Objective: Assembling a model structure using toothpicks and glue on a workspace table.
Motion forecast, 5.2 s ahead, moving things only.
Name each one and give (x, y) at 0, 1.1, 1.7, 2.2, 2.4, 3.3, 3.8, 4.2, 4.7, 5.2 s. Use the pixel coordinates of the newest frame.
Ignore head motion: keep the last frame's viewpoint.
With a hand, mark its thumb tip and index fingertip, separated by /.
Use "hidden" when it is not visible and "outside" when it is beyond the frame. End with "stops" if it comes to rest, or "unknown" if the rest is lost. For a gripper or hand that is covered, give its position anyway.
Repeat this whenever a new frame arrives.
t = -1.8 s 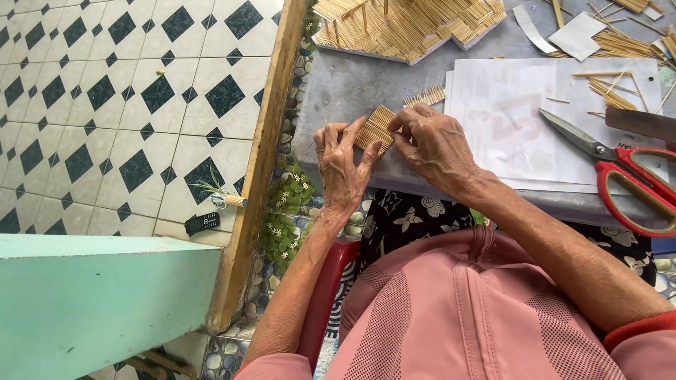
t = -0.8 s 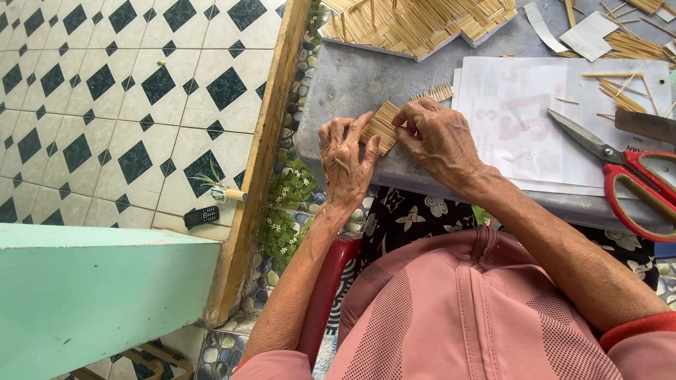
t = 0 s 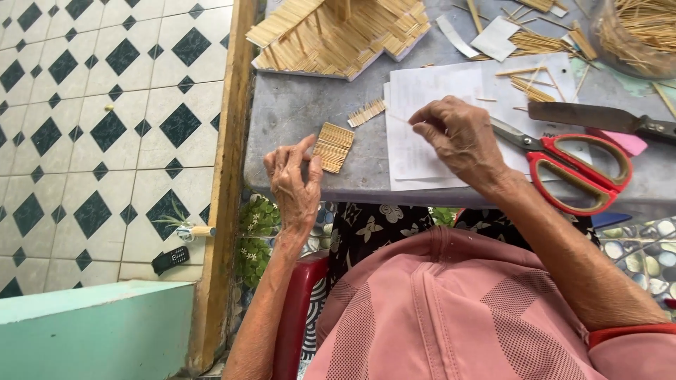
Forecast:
left hand: (314, 155)/(311, 138) (301, 156)/(303, 141) (300, 158)/(303, 145) (301, 159)/(304, 146) (301, 160)/(305, 145) (302, 157)/(304, 143) (307, 155)/(311, 139) (323, 156)/(325, 139) (346, 165)/(339, 168) (343, 165)/(337, 170)
right hand: (415, 123)/(413, 121) (346, 144)/(347, 141) (348, 148)/(347, 144) (347, 149)/(346, 144) (347, 150)/(346, 144) (348, 150)/(346, 145) (353, 149)/(348, 141) (353, 158)/(348, 142) (357, 166)/(359, 156) (350, 165)/(357, 162)

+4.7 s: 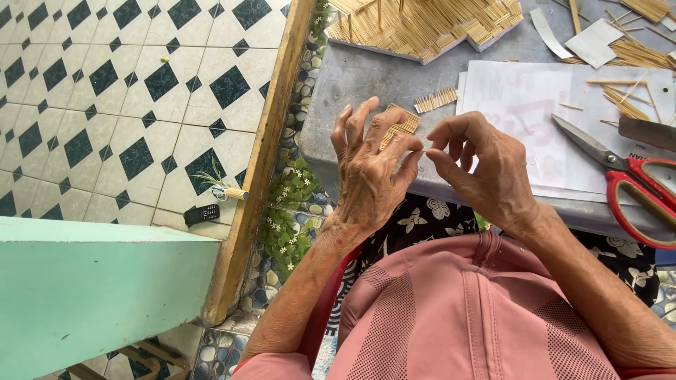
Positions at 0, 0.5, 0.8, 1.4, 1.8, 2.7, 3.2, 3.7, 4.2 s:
left hand: (420, 148)/(414, 150) (417, 148)/(412, 151) (412, 150)/(407, 151) (414, 148)/(411, 153) (417, 149)/(416, 152) (410, 137)/(403, 142) (418, 142)/(416, 148) (424, 149)/(425, 151) (422, 146)/(422, 147)
right hand: (431, 151)/(436, 141) (425, 149)/(431, 148) (422, 150)/(429, 150) (424, 151)/(433, 150) (428, 151)/(435, 153) (417, 151)/(421, 152) (431, 145)/(436, 144) (438, 154)/(441, 154) (438, 151)/(443, 154)

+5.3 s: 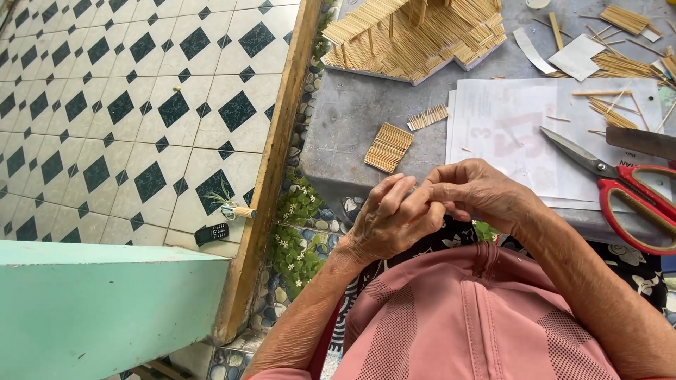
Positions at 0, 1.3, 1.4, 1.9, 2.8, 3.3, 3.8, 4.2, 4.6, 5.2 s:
left hand: (433, 200)/(439, 203) (375, 160)/(374, 145) (378, 161)/(376, 145) (385, 164)/(382, 141) (388, 164)/(384, 143) (387, 164)/(384, 143) (388, 163)/(385, 144) (387, 163)/(384, 145) (384, 162)/(371, 140) (387, 166)/(384, 143)
right hand: (423, 190)/(428, 199) (396, 147)/(397, 142) (395, 148)/(396, 142) (406, 141)/(405, 142) (425, 155)/(408, 153) (428, 152)/(410, 151) (426, 154)/(410, 153) (425, 154)/(411, 153) (425, 154)/(410, 144) (428, 156)/(404, 150)

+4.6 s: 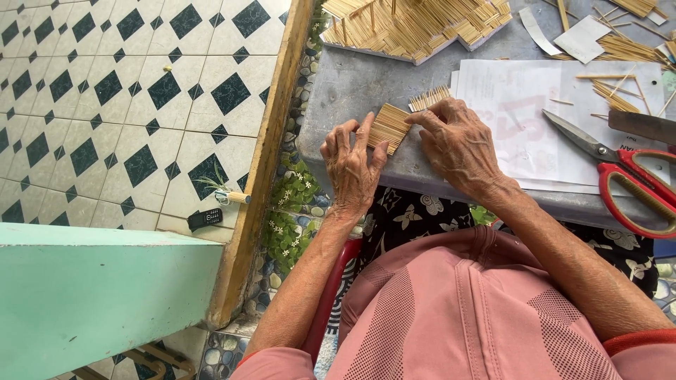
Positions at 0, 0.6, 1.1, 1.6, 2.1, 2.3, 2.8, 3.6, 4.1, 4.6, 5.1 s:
small rectangular toothpick panel: (389, 129) (389, 129) (389, 129) (389, 129) (389, 129) (383, 136) (396, 122) outside outside outside outside
left hand: (384, 141)/(371, 117) (388, 144)/(385, 121) (388, 144)/(387, 125) (384, 144)/(385, 123) (383, 143)/(368, 113) (386, 144)/(367, 113) (366, 138)/(350, 105) (263, 8)/(276, 5) (265, 9)/(278, 7) stops
right hand: (426, 133)/(412, 122) (430, 135)/(405, 128) (429, 135)/(405, 129) (424, 131)/(414, 119) (399, 119)/(405, 114) (392, 122)/(401, 118) (410, 106)/(413, 101) outside outside outside outside

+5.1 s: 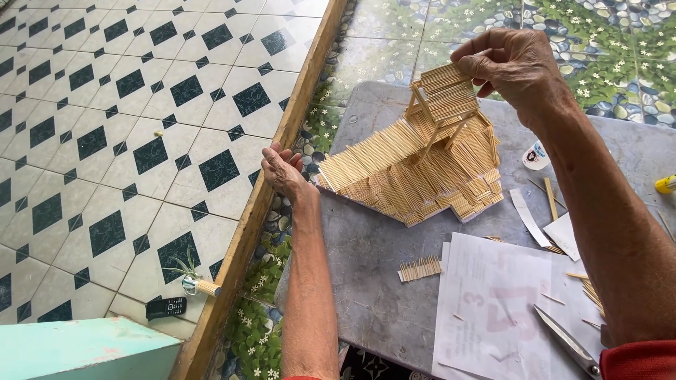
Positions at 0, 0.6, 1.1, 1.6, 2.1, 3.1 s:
right hand: (457, 66)/(458, 60) (450, 64)/(450, 63) (447, 64)/(447, 64) (451, 65)/(447, 66) (463, 64)/(457, 60) (471, 125)/(475, 113)

